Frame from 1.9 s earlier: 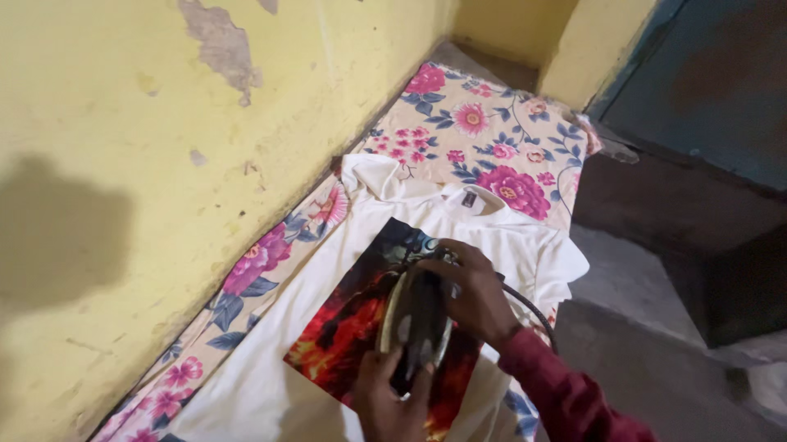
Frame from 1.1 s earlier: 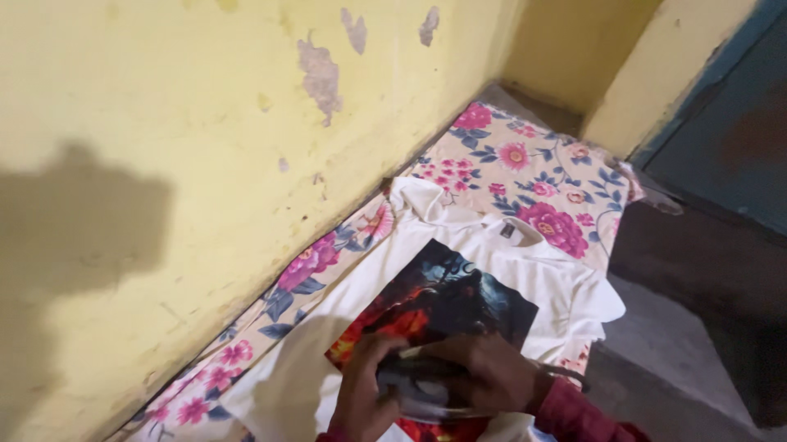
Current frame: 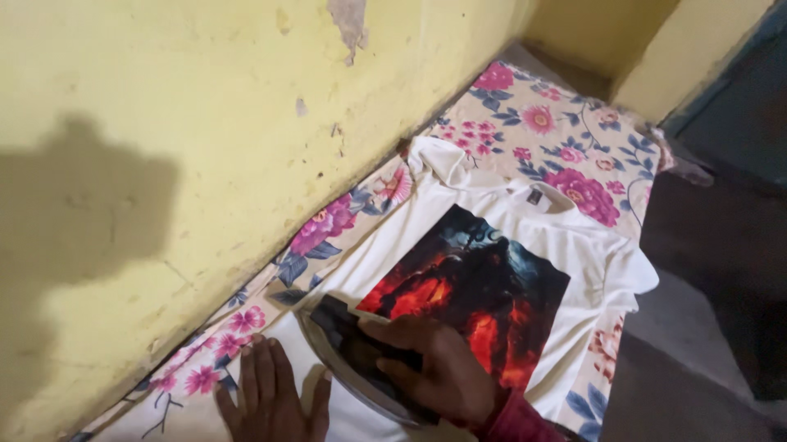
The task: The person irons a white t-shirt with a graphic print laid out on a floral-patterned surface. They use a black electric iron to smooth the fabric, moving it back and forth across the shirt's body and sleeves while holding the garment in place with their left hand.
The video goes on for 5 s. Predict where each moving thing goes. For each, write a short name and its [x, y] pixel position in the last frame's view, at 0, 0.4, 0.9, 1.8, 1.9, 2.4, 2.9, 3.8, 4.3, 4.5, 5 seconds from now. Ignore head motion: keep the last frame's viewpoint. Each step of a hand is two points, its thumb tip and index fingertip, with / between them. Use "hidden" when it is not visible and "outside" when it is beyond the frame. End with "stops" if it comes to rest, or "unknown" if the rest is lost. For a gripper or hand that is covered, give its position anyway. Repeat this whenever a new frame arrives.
black electric iron: [366, 359] [360, 366] [364, 376] [318, 391] [340, 412] [318, 409] [305, 416] [308, 435] [317, 426] [313, 429] [307, 426]
left hand: [325, 377]/[270, 342] [284, 364]/[269, 341] [255, 349]/[244, 344] [248, 347]/[240, 348] [246, 346]/[238, 344] [247, 349]/[242, 344] [248, 360]/[239, 357] [242, 366]/[242, 361] [234, 354]/[239, 335] [245, 361]/[241, 356] [245, 364]/[240, 360]
right hand: [382, 365]/[365, 323] [373, 373]/[365, 327] [381, 387]/[373, 332] [342, 402]/[333, 359] [360, 425]/[349, 379] [340, 416]/[326, 369] [323, 423]/[308, 376] outside/[330, 402] outside/[352, 400] outside/[345, 399] [329, 433]/[321, 386]

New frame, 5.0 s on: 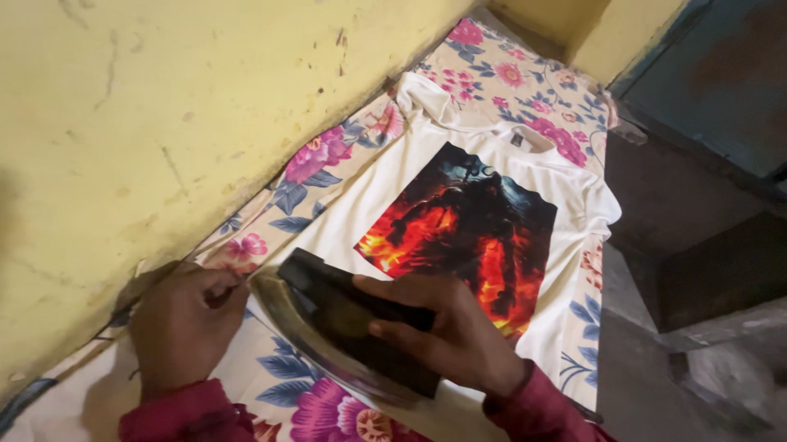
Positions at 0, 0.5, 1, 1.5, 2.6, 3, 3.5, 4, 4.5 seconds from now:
black electric iron: [348, 325] [337, 330] [336, 319] [349, 311] [374, 296] [387, 299] [389, 284] [398, 295] [401, 302]
left hand: [245, 285]/[236, 283] [236, 281]/[223, 289] [241, 283]/[229, 276] [241, 282]/[233, 276] [245, 293]/[227, 287] [245, 290]/[227, 289] [238, 299]/[223, 299] [242, 286]/[222, 284] [244, 281]/[224, 275]
right hand: [376, 330]/[360, 283] [368, 335]/[353, 287] [361, 317]/[351, 272] [374, 313]/[362, 268] [395, 297]/[379, 248] [414, 304]/[400, 260] [415, 293]/[406, 250] stops

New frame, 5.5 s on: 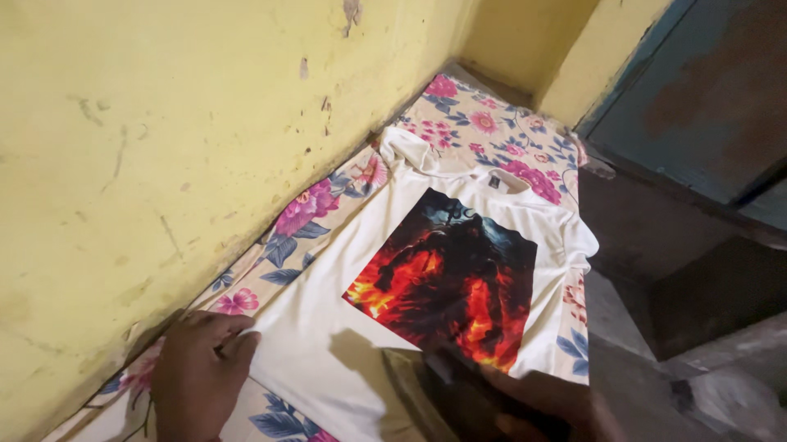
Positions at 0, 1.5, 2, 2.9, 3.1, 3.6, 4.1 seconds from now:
black electric iron: [461, 400] [434, 394] [438, 387] [453, 377] [452, 377] [455, 381] [460, 356]
left hand: [256, 336]/[247, 322] [372, 390]/[350, 375] [376, 389]/[361, 387] [424, 429]/[410, 433] [473, 441]/[453, 433] outside/[470, 435] outside/[378, 404]
right hand: [496, 402]/[510, 370] [446, 389]/[429, 333] [455, 385]/[436, 329] [466, 359]/[443, 312] [466, 355]/[440, 307] [455, 360]/[430, 309] [480, 335]/[459, 279]

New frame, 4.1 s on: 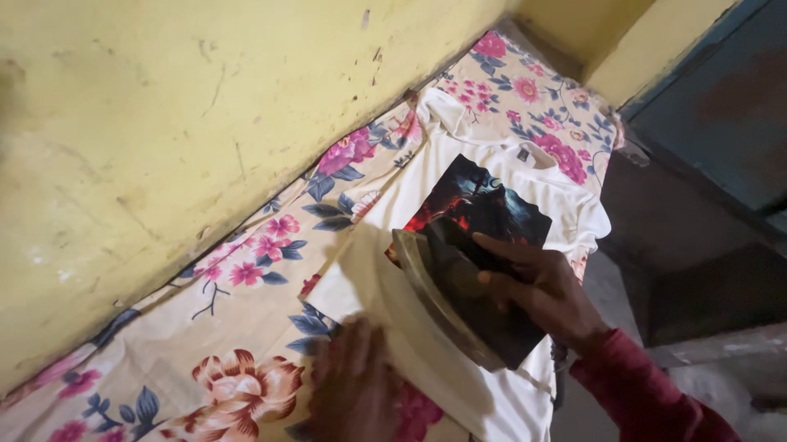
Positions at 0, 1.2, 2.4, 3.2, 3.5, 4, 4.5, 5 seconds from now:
black electric iron: [465, 298] [433, 320] [430, 287] [427, 271] [413, 239] [417, 243] [410, 246] [399, 251]
left hand: [396, 377]/[388, 326] [346, 301]/[329, 263] [343, 308]/[290, 255] [336, 302]/[304, 257] [321, 293]/[300, 267] [293, 284]/[289, 273] stops
right hand: [485, 284]/[475, 235] [448, 318]/[440, 272] [443, 278]/[442, 242] [436, 257]/[442, 220] [418, 224]/[435, 187] [427, 206]/[446, 175] [422, 210]/[442, 183] [403, 225]/[418, 190]

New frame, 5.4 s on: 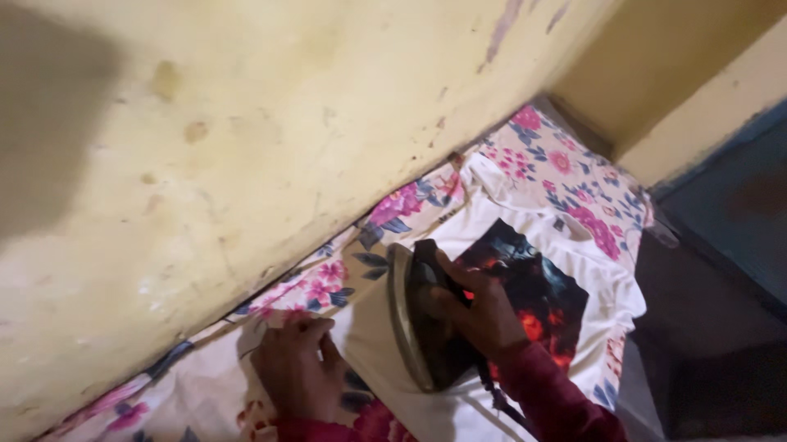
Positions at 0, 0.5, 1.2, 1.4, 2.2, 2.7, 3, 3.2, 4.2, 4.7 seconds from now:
black electric iron: [430, 316] [423, 353] [423, 368] [424, 365] [447, 397] [426, 396] [415, 394] [408, 386] [430, 379] [430, 379]
left hand: [324, 337]/[328, 325] [335, 332]/[323, 317] [326, 325]/[319, 317] [333, 333]/[326, 318] [321, 330]/[315, 316] [317, 324]/[314, 308] [311, 329]/[310, 307] [309, 328]/[307, 305] [316, 327]/[316, 312] [362, 338]/[366, 294]
right hand: [433, 295]/[436, 253] [438, 337]/[427, 294] [453, 373]/[452, 325] [455, 374]/[456, 336] [483, 424]/[475, 371] [458, 422]/[450, 369] [448, 419]/[442, 367] [438, 414]/[431, 362] [458, 401]/[461, 356] [457, 415]/[471, 380]

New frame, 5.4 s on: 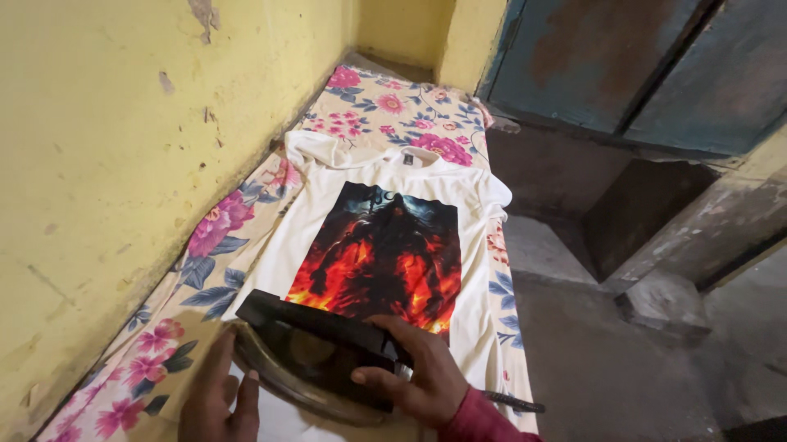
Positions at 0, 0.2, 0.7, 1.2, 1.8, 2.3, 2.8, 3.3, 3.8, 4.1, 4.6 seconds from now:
black electric iron: [317, 356] [331, 364] [324, 344] [344, 336] [339, 320] [341, 330] [360, 336] [338, 314] [332, 302] [358, 308] [343, 299]
left hand: [250, 371]/[228, 331] [253, 375]/[235, 331] [253, 374]/[243, 334] [253, 372]/[240, 331] [252, 365]/[233, 331] [239, 294]/[236, 278] [229, 294]/[227, 284] [240, 304]/[229, 295] [234, 303]/[227, 294] [232, 311]/[227, 304] [229, 312]/[223, 309]
right hand: [358, 379]/[366, 327] [386, 382]/[388, 324] [364, 357]/[382, 305] [397, 342]/[410, 301] [386, 336]/[400, 293] [385, 340]/[400, 298] [405, 348]/[418, 306] [388, 327]/[403, 287] [383, 315]/[397, 275] [409, 322]/[414, 284] [390, 314]/[398, 277]

